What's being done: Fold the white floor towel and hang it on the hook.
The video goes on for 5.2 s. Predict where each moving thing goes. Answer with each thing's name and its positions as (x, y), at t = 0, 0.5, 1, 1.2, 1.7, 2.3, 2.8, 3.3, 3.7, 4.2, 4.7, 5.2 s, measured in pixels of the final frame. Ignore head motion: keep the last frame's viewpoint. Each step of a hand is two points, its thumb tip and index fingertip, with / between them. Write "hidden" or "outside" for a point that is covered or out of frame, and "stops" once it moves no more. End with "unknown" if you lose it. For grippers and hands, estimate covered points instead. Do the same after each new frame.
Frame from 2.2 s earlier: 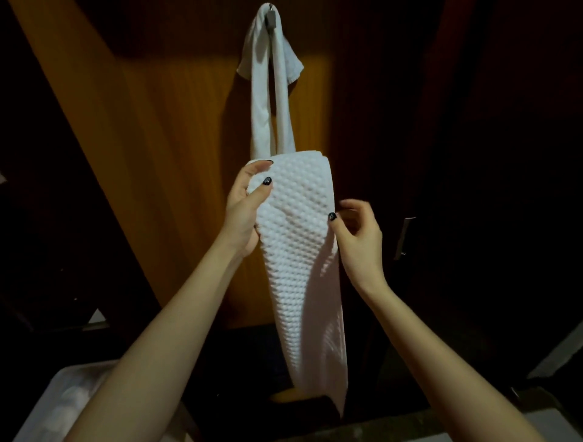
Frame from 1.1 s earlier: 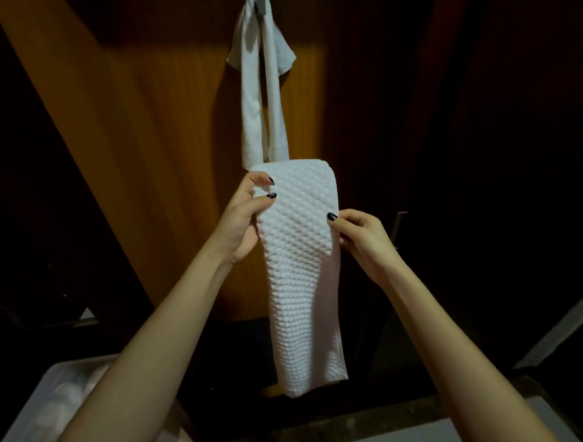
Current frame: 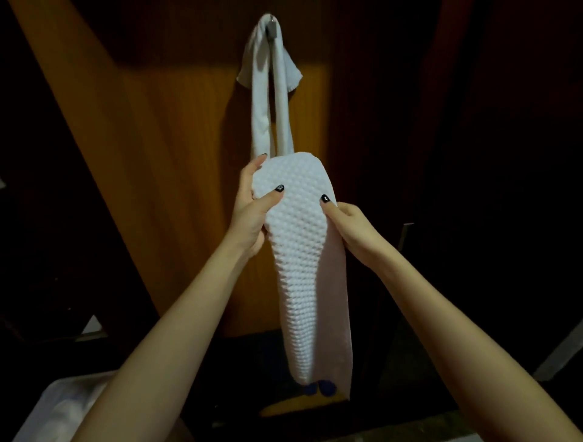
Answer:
white quilted floor towel: (308, 260) (311, 159) (292, 35) (283, 2) (265, 10) (268, 31) (263, 24) (269, 23) (265, 26) (267, 28) (291, 89) (291, 89)
left hand: (284, 188)/(270, 158) (225, 114)/(178, 106) (220, 21)/(214, 3) (224, 20)/outside (218, 24)/(209, 14) (209, 50)/(206, 48) (232, 51)/(223, 26) (245, 22)/(247, 17) (240, 47)/(238, 37) (239, 73)/(242, 64) (249, 103)/(245, 95) (347, 252)/(346, 231)
right hand: (313, 195)/(316, 223) (308, 114)/(312, 129) (321, 4)/(321, 20) outside outside (275, 13)/(267, 13) (284, 44)/(282, 29) (301, 31)/(296, 25) (288, 33)/(283, 22) (292, 74)/(286, 74) (309, 103)/(310, 97) (372, 287)/(376, 268)

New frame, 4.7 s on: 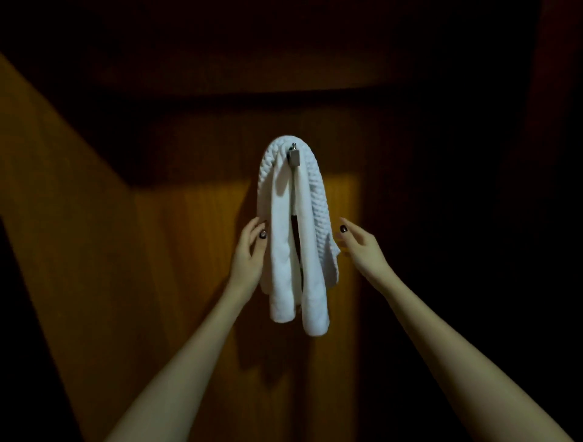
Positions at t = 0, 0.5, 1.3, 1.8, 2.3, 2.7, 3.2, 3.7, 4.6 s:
left hand: (264, 231)/(260, 218) outside/(408, 419) outside unknown
right hand: (339, 226)/(339, 215) outside unknown

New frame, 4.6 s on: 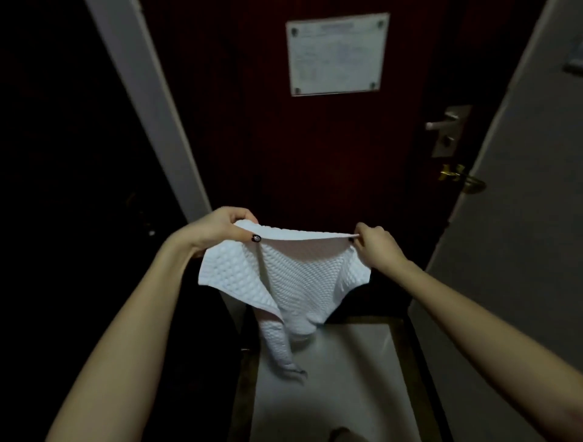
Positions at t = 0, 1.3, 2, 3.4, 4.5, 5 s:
white quilted floor towel: (291, 283) outside hidden hidden hidden hidden
left hand: (259, 242)/(257, 234) outside unknown
right hand: (357, 238)/(359, 240) (153, 391)/(138, 405) outside unknown

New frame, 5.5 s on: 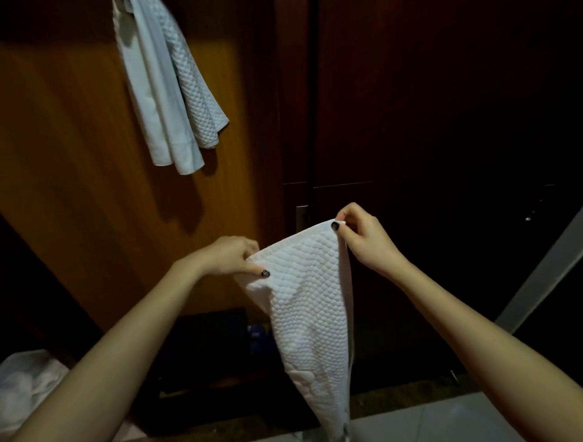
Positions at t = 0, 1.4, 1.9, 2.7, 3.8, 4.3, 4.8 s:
white quilted floor towel: (310, 314) (301, 277) (309, 310) (350, 311) (305, 306) (296, 303) (287, 306)
left hand: (271, 277)/(250, 275) (240, 184)/(245, 182) (266, 244)/(277, 235) (339, 263)/(329, 262) (303, 226)/(279, 229) (302, 221)/(273, 226) (289, 208)/(264, 217)
right hand: (335, 222)/(336, 225) (369, 181)/(370, 183) (368, 219)/(364, 222) (378, 235)/(371, 233) (329, 214)/(330, 218) (328, 219)/(327, 220) (323, 208)/(323, 212)

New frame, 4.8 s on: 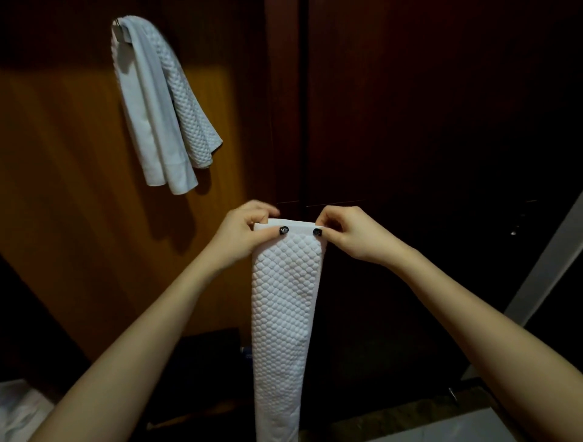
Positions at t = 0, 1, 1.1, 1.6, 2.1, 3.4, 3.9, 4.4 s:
white quilted floor towel: (282, 328) (299, 287) (301, 285) (281, 284) (285, 288) (285, 275) (275, 250) (224, 178)
left hand: (283, 229)/(258, 238) (293, 236)/(293, 223) (298, 227)/(295, 216) (264, 182)/(262, 177) (269, 235)/(274, 227) (246, 203)/(255, 196) (216, 210)/(213, 195) (142, 138)/(140, 133)
right hand: (316, 228)/(316, 231) (318, 173)/(324, 163) (321, 169)/(320, 160) (291, 251)/(291, 237) (293, 200)/(300, 197) (304, 245)/(301, 232) (285, 209)/(287, 228) (235, 140)/(247, 158)

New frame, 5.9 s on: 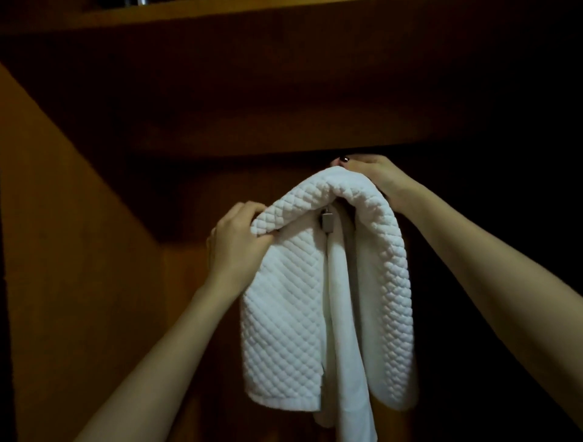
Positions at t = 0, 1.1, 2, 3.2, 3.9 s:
white quilted floor towel: (335, 187) (327, 201) (324, 207) (327, 208) (324, 205)
left hand: (272, 223)/(270, 213) (265, 232)/(262, 219) (302, 301)/(279, 251) (298, 360)/(284, 322) (336, 331)/(311, 319)
right hand: (342, 163)/(333, 167) (335, 191)/(330, 196) (345, 250)/(349, 216) (333, 388)/(365, 335) (389, 339)/(389, 295)

